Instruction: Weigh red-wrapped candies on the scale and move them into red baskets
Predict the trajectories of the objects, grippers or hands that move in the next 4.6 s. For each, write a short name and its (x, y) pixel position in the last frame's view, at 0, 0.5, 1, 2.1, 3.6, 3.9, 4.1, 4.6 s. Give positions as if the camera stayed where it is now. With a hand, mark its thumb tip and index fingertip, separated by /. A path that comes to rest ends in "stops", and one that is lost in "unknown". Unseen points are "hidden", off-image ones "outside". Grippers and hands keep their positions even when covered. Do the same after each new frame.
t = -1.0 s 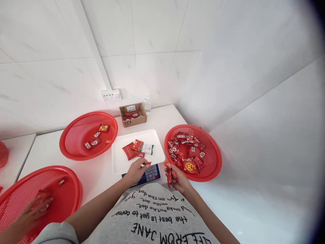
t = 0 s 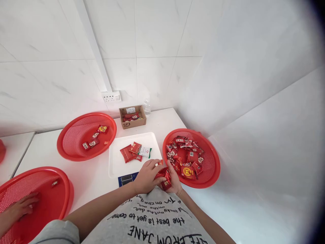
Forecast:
large plain red packet: (127, 154) (127, 154) (127, 154) (123, 152) hidden hidden hidden (81, 174)
handful of red candies: (165, 176) (175, 168) (179, 169) (178, 169) hidden (180, 165) stops
left hand: (166, 179)/(165, 168) (144, 167)/(143, 158) (143, 172)/(143, 160) (138, 155)/(135, 148) unknown
right hand: (166, 159)/(159, 166) (176, 156)/(172, 161) (180, 159)/(179, 163) (177, 160)/(176, 163) unknown

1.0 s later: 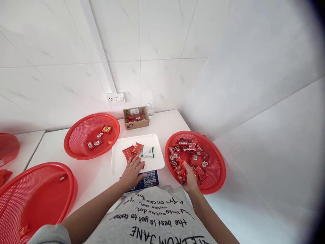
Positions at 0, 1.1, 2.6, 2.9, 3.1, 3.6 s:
large plain red packet: (129, 152) (125, 153) hidden hidden hidden (85, 172)
left hand: (145, 173)/(145, 162) (140, 156)/(137, 149) unknown

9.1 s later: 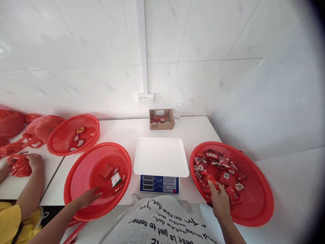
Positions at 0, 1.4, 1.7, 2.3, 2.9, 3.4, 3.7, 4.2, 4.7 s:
handful of red candies: (212, 183) hidden (183, 169) hidden hidden hidden hidden hidden hidden
orange-red wrapped candy: hidden hidden hidden (177, 156) (165, 159) hidden hidden hidden hidden
red plastic basket: (74, 134) (71, 134) (72, 133) (106, 130) stops
large red plastic basket: (98, 180) (107, 178) stops
left hand: (106, 192)/(107, 190) (96, 150)/(94, 150) (98, 149)/(93, 145) unknown

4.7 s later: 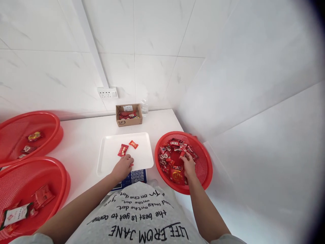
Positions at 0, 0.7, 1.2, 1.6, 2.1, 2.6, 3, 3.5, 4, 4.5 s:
orange-red wrapped candy: hidden (121, 165) (122, 171) (123, 173) (125, 175) (124, 173) (125, 175) (122, 178) (116, 175) (116, 166)
dark red wrapped candy: hidden hidden hidden hidden hidden hidden (172, 158) (139, 150) stops
small orange candy: hidden hidden hidden hidden hidden hidden hidden (152, 154) (141, 156) (142, 156)
left hand: (129, 165)/(134, 164) (120, 159)/(122, 157) (125, 164)/(127, 160) (126, 165)/(127, 162) (127, 167)/(129, 164) (126, 163)/(129, 164) (127, 166)/(131, 165) (125, 168)/(127, 167) (120, 165)/(122, 163) (120, 157)/(118, 151)
right hand: (181, 156)/(184, 151) (152, 148)/(151, 143) (167, 163)/(167, 155) unknown

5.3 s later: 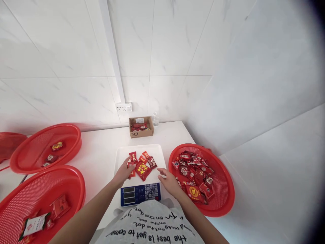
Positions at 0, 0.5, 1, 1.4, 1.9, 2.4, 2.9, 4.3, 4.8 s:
orange-red wrapped candy: (132, 173) (133, 175) (129, 184) (138, 191) (143, 191) (144, 191) (145, 189) (151, 189) (158, 186)
left hand: (137, 164)/(132, 157) (139, 167)/(137, 157) (136, 173)/(136, 172) (142, 180)/(142, 179) (148, 180)/(146, 179) (149, 181)/(147, 180) (151, 178)/(149, 178) (156, 179)/(153, 177) (162, 177)/(159, 175)
right hand: (159, 176)/(156, 169) (148, 180)/(147, 166) (144, 169)/(143, 159) (185, 168)/(186, 162) (191, 177)/(193, 169) (182, 171)/(181, 163) (192, 166)/(192, 165) (191, 173)/(191, 163) (203, 165)/(203, 158)

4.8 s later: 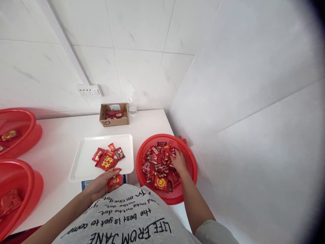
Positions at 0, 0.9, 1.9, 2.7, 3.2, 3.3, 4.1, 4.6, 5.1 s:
orange-red wrapped candy: (115, 181) (120, 184) (120, 187) (87, 192) (83, 189) (83, 189) (83, 189) (85, 188) (89, 187)
small orange candy: hidden hidden (169, 159) (123, 163) (119, 156) (118, 155) stops
left hand: (120, 172)/(120, 169) (125, 174)/(124, 173) (125, 177)/(124, 176) (97, 179)/(97, 183) (91, 178)/(94, 180) (91, 178)/(94, 179) (91, 178)/(93, 179) (90, 175)/(95, 176) (97, 175)/(101, 176)
right hand: (173, 156)/(175, 149) (161, 154)/(163, 147) (168, 159)/(168, 165) (124, 163)/(127, 170) (119, 156)/(122, 160) (118, 156)/(120, 161) (120, 157)/(117, 150) (145, 163)/(148, 156) (155, 164)/(154, 161)

